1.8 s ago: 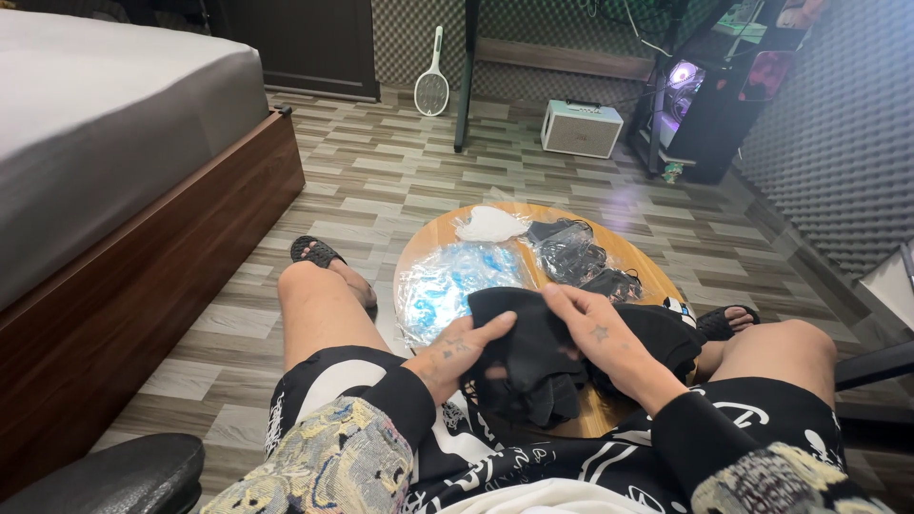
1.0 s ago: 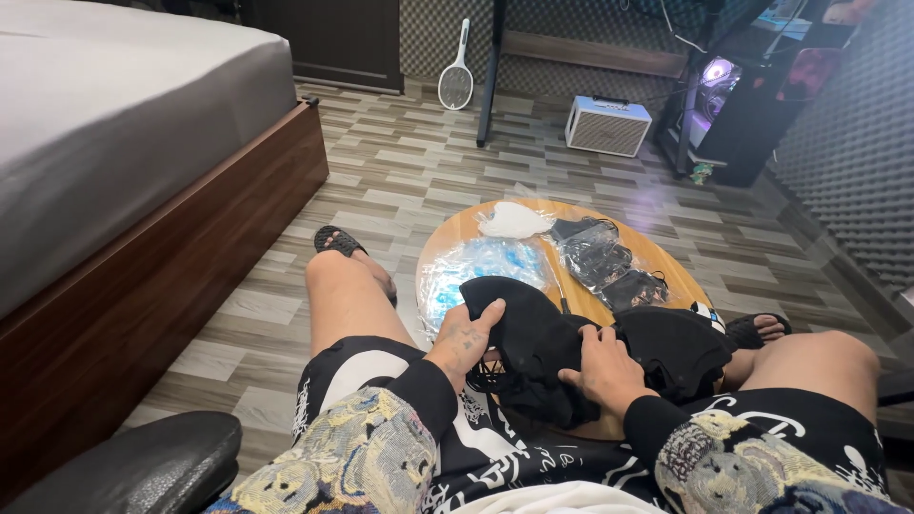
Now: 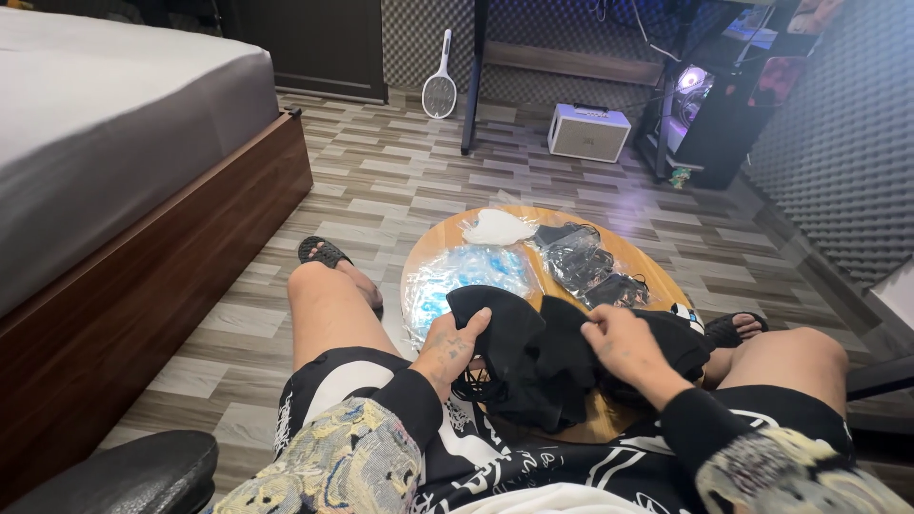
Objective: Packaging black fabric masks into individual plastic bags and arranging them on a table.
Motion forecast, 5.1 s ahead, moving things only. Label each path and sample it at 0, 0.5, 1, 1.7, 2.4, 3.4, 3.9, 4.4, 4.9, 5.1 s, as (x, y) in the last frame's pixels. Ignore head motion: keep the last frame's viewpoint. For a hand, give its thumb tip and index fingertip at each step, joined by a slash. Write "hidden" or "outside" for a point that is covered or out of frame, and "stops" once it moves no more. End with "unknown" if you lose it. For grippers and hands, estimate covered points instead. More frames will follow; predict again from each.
stack of black fabric masks: (497, 327) (495, 325) (516, 336) (534, 343) (529, 340) (502, 324) (501, 323) (498, 322) (495, 322) (492, 319)
black fabric mask: (568, 340) (536, 342) (531, 341) hidden hidden hidden hidden hidden hidden hidden
black fabric mask: hidden hidden hidden hidden hidden (547, 364) (554, 358) (572, 334) (595, 270) (580, 268)
left hand: (487, 307)/(472, 318) (498, 307)/(488, 325) (522, 288)/(520, 322) (502, 284)/(508, 283) (536, 313)/(535, 328) (491, 310)/(474, 321) (488, 314)/(471, 322) (480, 313)/(464, 320) (477, 312)/(463, 320) (468, 310)/(456, 319)
right hand: (587, 325)/(587, 320) (558, 319)/(546, 328) (548, 323)/(560, 315) (557, 310)/(545, 307) (550, 299)/(544, 296) (553, 371)/(571, 346) (568, 334)/(574, 331) (589, 315)/(590, 311) (617, 263)/(622, 258) (603, 248)/(603, 242)

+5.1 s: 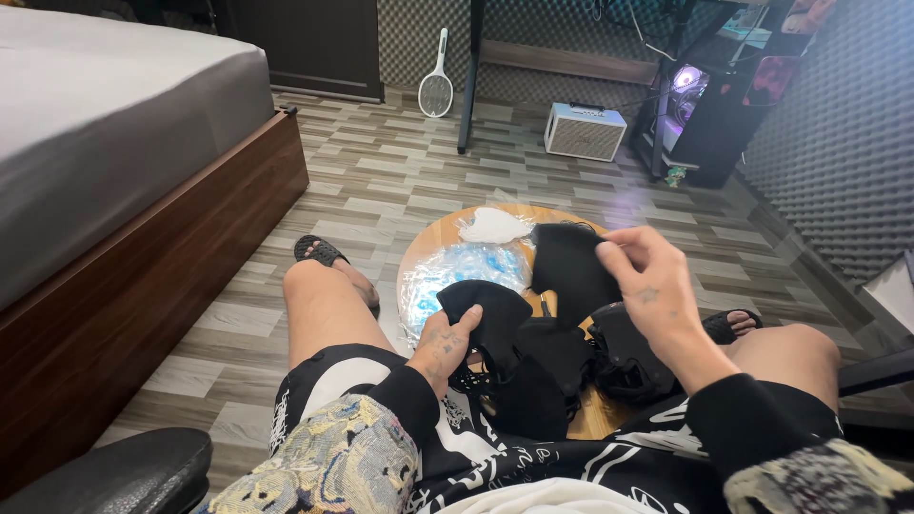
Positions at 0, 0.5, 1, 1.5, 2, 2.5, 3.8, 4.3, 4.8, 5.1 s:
stack of black fabric masks: (487, 318) (509, 328) (517, 330) (525, 329) (462, 296) (464, 298) (518, 331) (528, 331) stops
black fabric mask: (574, 267) (522, 327) hidden hidden hidden hidden hidden hidden hidden hidden
black fabric mask: hidden hidden hidden hidden (533, 360) (537, 357) (527, 334) hidden hidden hidden
left hand: (464, 310)/(452, 318) (505, 288)/(513, 312) (509, 284)/(511, 308) (476, 269)/(500, 271) (451, 299)/(441, 315) (455, 296)/(450, 313) (518, 286)/(531, 314) (492, 272)/(508, 269) (485, 263)/(515, 270) (529, 300)/(519, 300)
right hand: (597, 246)/(597, 241) (538, 300)/(547, 294) (536, 290)/(530, 284) (544, 296)/(531, 291) (559, 320)/(555, 324) (541, 382)/(553, 378) (519, 297)/(533, 284) (545, 283)/(533, 291) (545, 288)/(537, 304) (561, 275)/(548, 292)

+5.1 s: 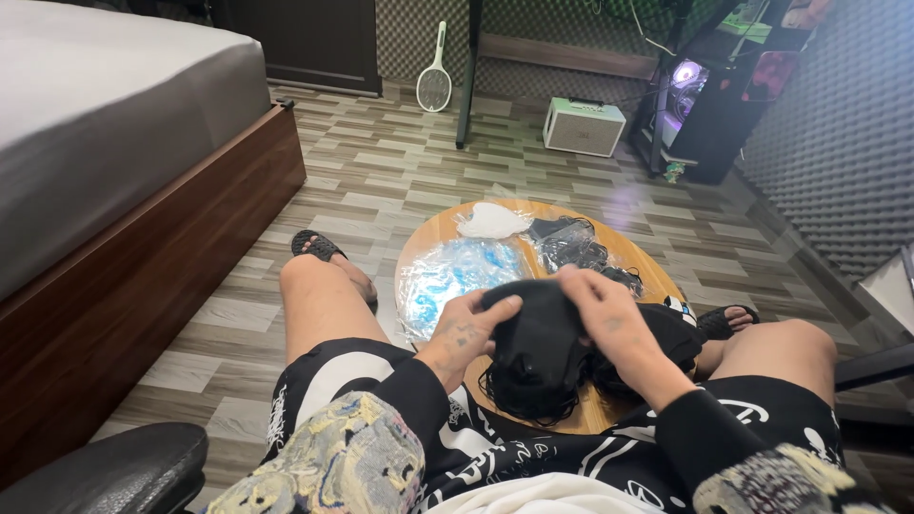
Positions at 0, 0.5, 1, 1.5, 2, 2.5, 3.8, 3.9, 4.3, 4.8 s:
stack of black fabric masks: (534, 328) (578, 317) (581, 327) (582, 329) (576, 318) (588, 308) (579, 335) (582, 325) (618, 274) (636, 258)
clear plastic bag: hidden (456, 293) (451, 295) (452, 297) (457, 295) (491, 292) (513, 324) (517, 327) (532, 331) (547, 315)
left hand: (530, 295)/(519, 295) (452, 308)/(439, 303) (421, 327)/(412, 327) (440, 321)/(426, 316) (464, 275)/(459, 277) (500, 301)/(532, 284) (519, 286)/(514, 284) (523, 292)/(515, 289) (537, 305)/(528, 298) (540, 297)/(539, 292)
right hand: (562, 270)/(549, 287) (584, 307)/(594, 316) (582, 317)/(591, 328) (581, 317)/(590, 331) (582, 300)/(571, 315) (600, 287)/(584, 297) (574, 328)/(574, 322) (578, 317)/(579, 311) (609, 268)/(617, 258) (630, 249)/(633, 245)

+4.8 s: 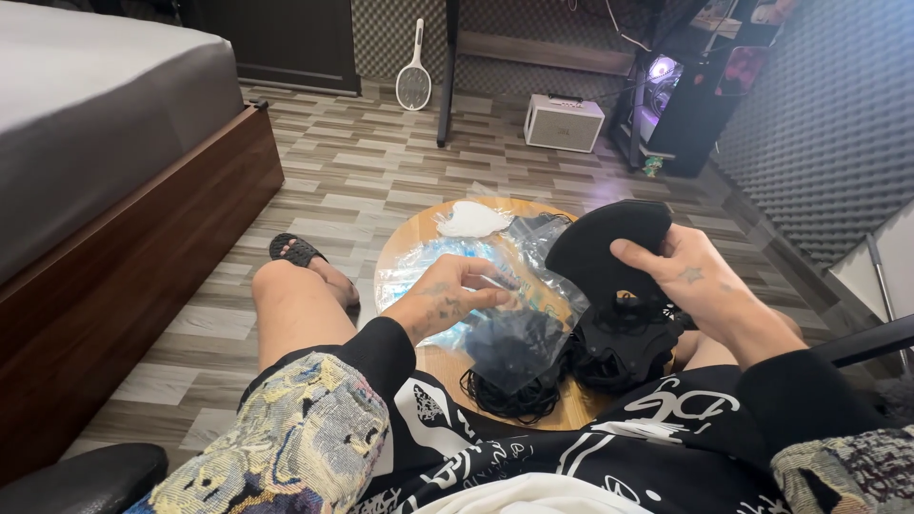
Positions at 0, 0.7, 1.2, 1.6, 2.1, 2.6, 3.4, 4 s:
stack of black fabric masks: (608, 254) (587, 281) (574, 292) (537, 306) (543, 285) (532, 277) (493, 254) (583, 248)
clear plastic bag: (523, 314) (516, 325) (520, 332) (517, 326) (506, 279) (535, 283) (494, 251) (580, 228)
left hand: (515, 296)/(514, 291) (526, 300)/(524, 297) (543, 304)/(541, 295) (546, 290)/(543, 269) (515, 227)/(462, 220) (547, 267)/(528, 270) (484, 242)/(476, 246) (571, 276)/(555, 268)
right hand: (602, 245)/(606, 241) (569, 272)/(561, 262) (552, 291)/(545, 285) (556, 300)/(545, 290) (554, 287)/(551, 290) (535, 281)/(554, 272) (615, 313)/(596, 320) (626, 272)/(625, 262)

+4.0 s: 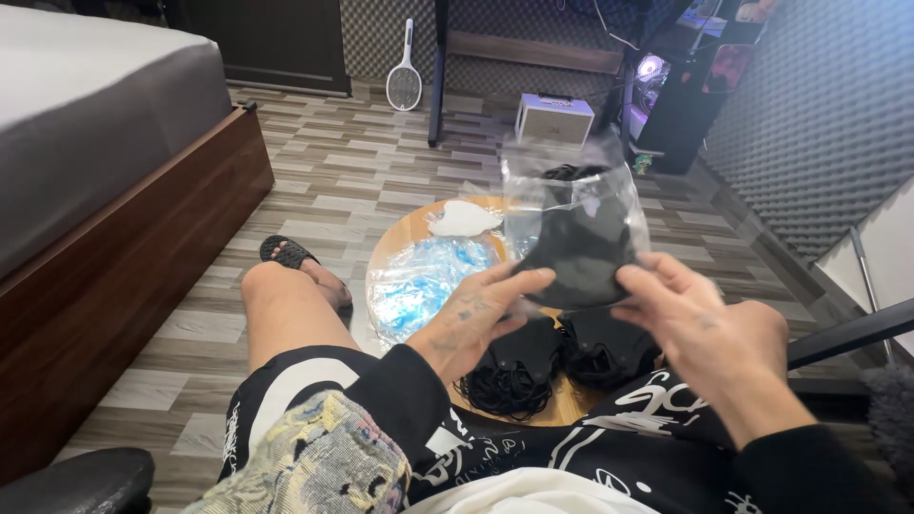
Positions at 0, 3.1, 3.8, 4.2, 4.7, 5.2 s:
small bunch of black fabric masks: hidden (610, 327) (603, 329) (604, 327) (577, 302) (509, 351)
left hand: (566, 273)/(550, 266) (466, 346)/(465, 345) (466, 353)/(460, 349) (464, 352)/(460, 347) (465, 347)/(462, 344) (464, 355)/(462, 349)
right hand: (620, 269)/(619, 259) (823, 314)/(812, 303) (601, 326)/(622, 299) (612, 325)/(634, 306) (559, 292)/(562, 278) (523, 343)/(531, 309)

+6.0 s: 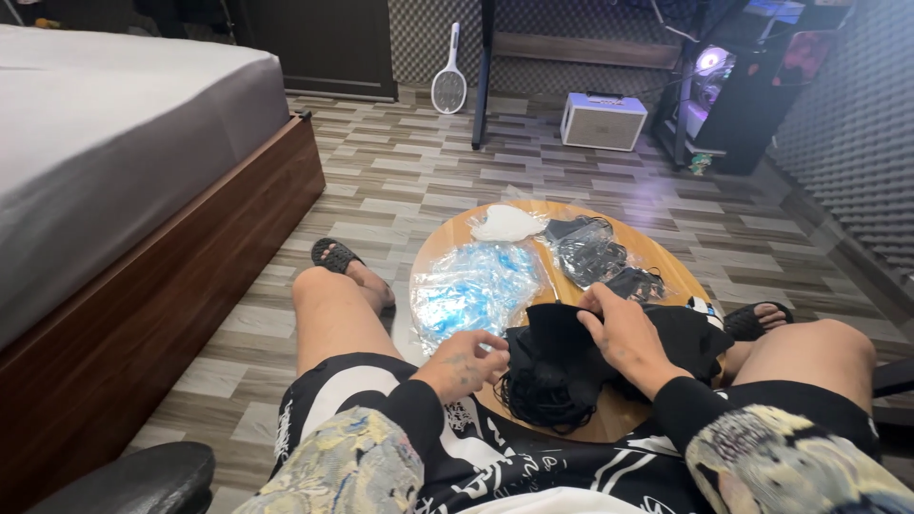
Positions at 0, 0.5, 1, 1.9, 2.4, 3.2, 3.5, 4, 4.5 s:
black fabric mask: (563, 343) (523, 341) (499, 336) (503, 343) (493, 329) (521, 343) (525, 342) (524, 336) (523, 334)
black fabric mask: hidden hidden (563, 356) (567, 357) (592, 331) (535, 346) (535, 347) (534, 341) (534, 339)
left hand: (508, 353)/(505, 346) (538, 322)/(523, 317) (484, 321)/(479, 329) (488, 327)/(475, 324) (472, 312)/(471, 310) (513, 297)/(516, 311) (518, 316)/(521, 311) (510, 307)/(527, 316) (506, 301)/(522, 306)
right hand: (579, 316)/(580, 308) (536, 316)/(532, 312) (591, 346)/(593, 337) (593, 341)/(600, 333) (627, 311)/(627, 306) (554, 321)/(557, 310) (549, 320)/(555, 315) (549, 313)/(553, 323) (552, 311)/(555, 318)

